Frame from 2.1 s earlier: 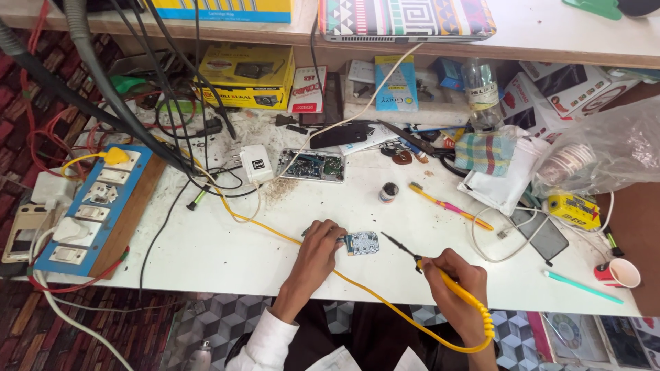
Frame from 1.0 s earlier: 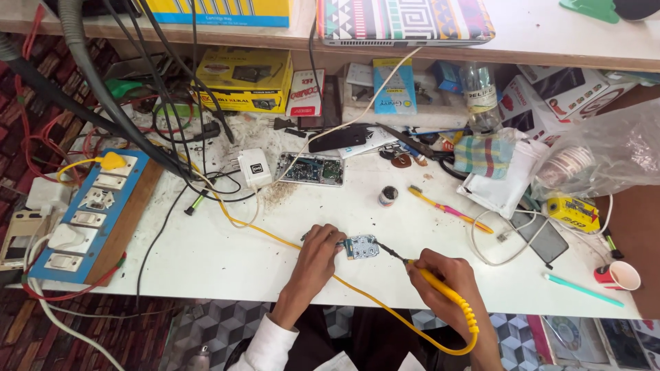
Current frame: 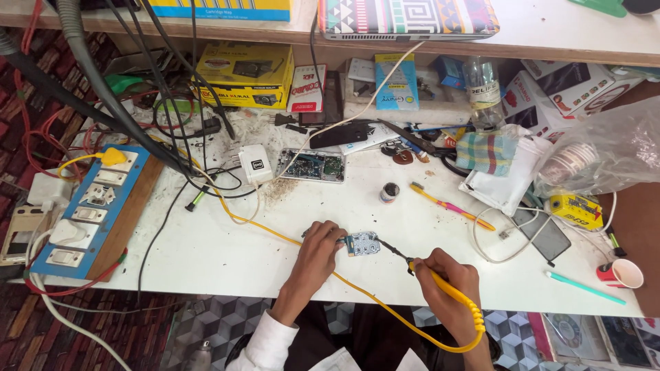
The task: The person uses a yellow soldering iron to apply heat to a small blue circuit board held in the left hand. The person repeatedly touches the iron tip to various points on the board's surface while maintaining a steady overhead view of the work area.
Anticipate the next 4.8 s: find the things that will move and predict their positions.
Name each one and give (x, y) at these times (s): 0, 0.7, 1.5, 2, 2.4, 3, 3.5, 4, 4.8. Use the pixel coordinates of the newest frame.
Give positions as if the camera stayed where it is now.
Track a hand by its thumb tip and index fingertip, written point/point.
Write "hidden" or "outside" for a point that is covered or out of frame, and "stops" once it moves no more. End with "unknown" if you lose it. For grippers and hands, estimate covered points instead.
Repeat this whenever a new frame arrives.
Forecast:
yellow soldering iron: (421, 269) (421, 266) (436, 264) (406, 285) (403, 286) stops
right hand: (417, 261)/(427, 274) (415, 259)/(426, 273) (440, 262)/(440, 274) (406, 279)/(411, 292) (401, 279)/(409, 293) (394, 280)/(406, 294) (400, 277)/(408, 293) (405, 273)/(414, 290) (404, 280)/(409, 294)

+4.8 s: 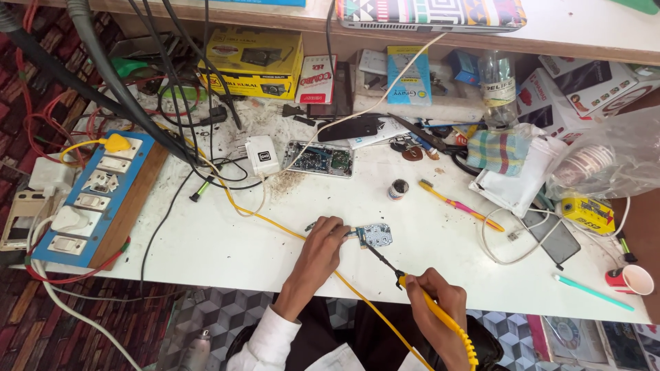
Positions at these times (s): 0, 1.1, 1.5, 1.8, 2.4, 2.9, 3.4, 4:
yellow soldering iron: (407, 282) (405, 282) (420, 276) (423, 272) (420, 274) (409, 280) stops
right hand: (411, 278)/(416, 291) (409, 276)/(417, 293) (421, 270)/(427, 285) (429, 265)/(436, 281) (424, 268)/(429, 282) (414, 275)/(419, 286) (418, 275)/(423, 288) (412, 273)/(416, 284)

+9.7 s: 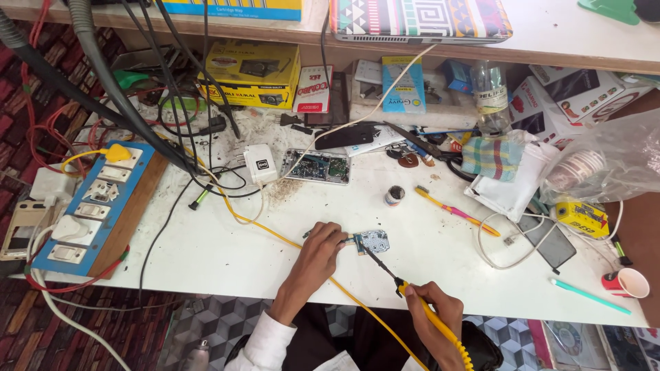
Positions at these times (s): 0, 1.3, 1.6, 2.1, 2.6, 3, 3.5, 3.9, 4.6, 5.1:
right hand: (410, 287)/(413, 294) (410, 288)/(413, 294) (411, 286)/(413, 294) (410, 288)/(413, 295) (412, 291)/(415, 302) (413, 292)/(416, 303) (416, 296)/(420, 309) (413, 289)/(416, 302) (410, 284)/(411, 293) (412, 288)/(414, 299)

